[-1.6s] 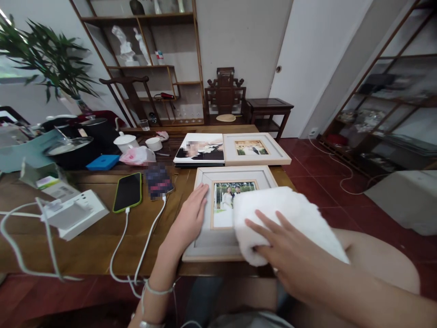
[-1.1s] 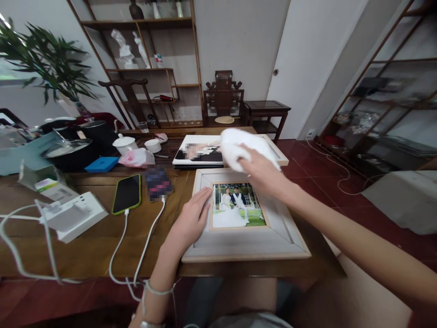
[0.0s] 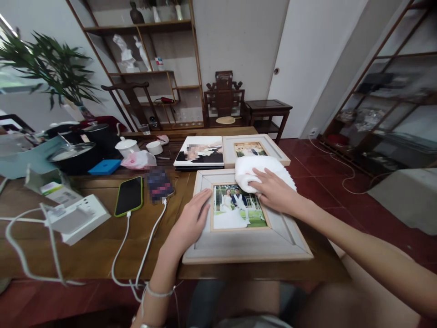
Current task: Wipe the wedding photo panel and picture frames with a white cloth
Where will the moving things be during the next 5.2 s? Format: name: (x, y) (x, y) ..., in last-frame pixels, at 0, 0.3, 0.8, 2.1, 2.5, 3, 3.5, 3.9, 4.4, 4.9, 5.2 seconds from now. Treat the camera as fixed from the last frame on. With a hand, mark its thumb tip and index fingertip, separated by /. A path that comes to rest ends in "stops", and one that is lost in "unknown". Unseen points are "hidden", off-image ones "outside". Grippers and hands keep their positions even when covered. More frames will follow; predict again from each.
white folded cloth: (264, 178) (280, 228) (259, 174) (279, 240) (262, 178) (275, 246) (257, 173) (267, 237) (250, 187) (258, 215) (245, 228)
right hand: (261, 194)/(247, 189) (278, 263)/(254, 254) (254, 190)/(241, 183) (271, 279)/(252, 269) (252, 195)/(240, 187) (262, 292)/(244, 272) (248, 185)/(238, 181) (253, 278)/(233, 263) (241, 205)/(229, 201) (242, 245)/(225, 231) (224, 263)/(213, 253)

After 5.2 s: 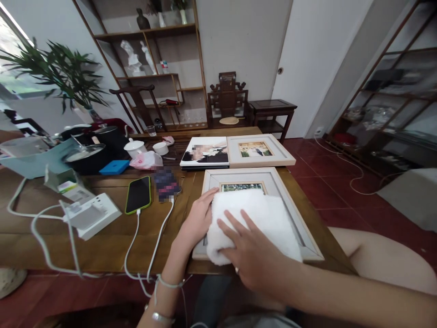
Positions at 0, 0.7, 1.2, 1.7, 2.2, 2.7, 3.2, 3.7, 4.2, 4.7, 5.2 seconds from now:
white folded cloth: (251, 226) (260, 173) (263, 175) (296, 230) (271, 178) (282, 216) (274, 195) (273, 196) (284, 230) (260, 182) (267, 241)
right hand: (231, 259)/(220, 250) (264, 192)/(249, 186) (262, 184)/(243, 181) (289, 253)/(265, 243) (269, 196)/(252, 189) (272, 242)/(252, 230) (266, 218)/(251, 212) (257, 214)/(245, 204) (270, 261)/(251, 254) (249, 198)/(237, 192) (255, 275)/(231, 259)

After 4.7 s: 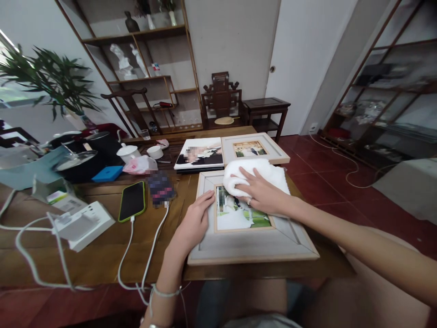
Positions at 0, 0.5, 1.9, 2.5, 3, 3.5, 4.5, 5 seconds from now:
white folded cloth: (255, 181) (262, 242) (237, 199) (285, 214) (220, 179) (277, 162) (264, 180) (281, 226)
left hand: (208, 207)/(218, 198) (208, 207)/(218, 197) (201, 195)/(211, 184) (218, 207)/(222, 197) (221, 214)/(223, 201) (220, 211)/(219, 195) (217, 207)/(217, 195) (215, 206)/(216, 194)
right hand: (244, 199)/(232, 193) (251, 278)/(227, 263) (223, 223)/(211, 220) (285, 231)/(276, 235) (220, 193)/(208, 196) (281, 179)/(264, 178) (260, 195)/(245, 187) (267, 261)/(251, 252)

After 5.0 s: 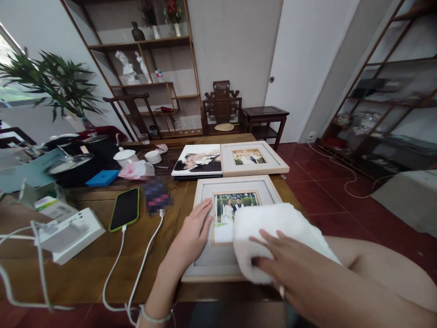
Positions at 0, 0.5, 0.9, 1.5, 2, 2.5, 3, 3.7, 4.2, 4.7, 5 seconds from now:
white folded cloth: (281, 241) (263, 179) (275, 247) (256, 185) (261, 232) (259, 202) (257, 211) (262, 276) (251, 187) (263, 244) (256, 192)
right hand: (267, 281)/(250, 271) (257, 196)/(245, 190) (262, 287)/(243, 277) (248, 203)/(236, 199) (260, 269)/(241, 256) (251, 226)/(236, 220) (250, 234)/(235, 224) outside/(235, 313) (239, 208)/(228, 202) (256, 286)/(232, 269) (241, 200)/(229, 189)

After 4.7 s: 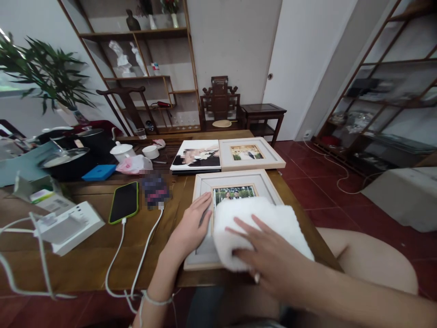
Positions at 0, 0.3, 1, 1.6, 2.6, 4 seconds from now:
white folded cloth: (259, 233) (253, 185) (278, 220) (224, 174) (261, 180) (276, 245)
right hand: (253, 271)/(231, 256) (239, 193)/(228, 183) (275, 247)/(260, 246) (227, 184)/(210, 182) (264, 197)/(246, 190) (275, 282)/(250, 272)

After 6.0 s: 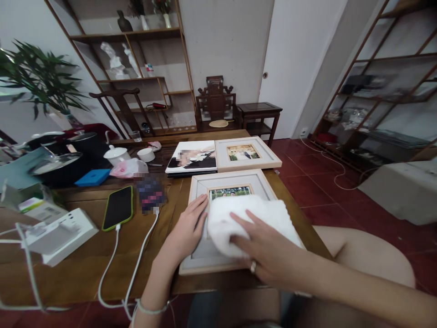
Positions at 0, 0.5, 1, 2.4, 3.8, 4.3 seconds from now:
white folded cloth: (251, 226) (246, 185) (254, 229) (247, 177) (257, 244) (246, 181)
right hand: (242, 257)/(227, 243) (233, 201)/(223, 200) (244, 249)/(228, 240) (241, 192)/(227, 190) (252, 281)/(233, 283) (235, 193)/(223, 188)

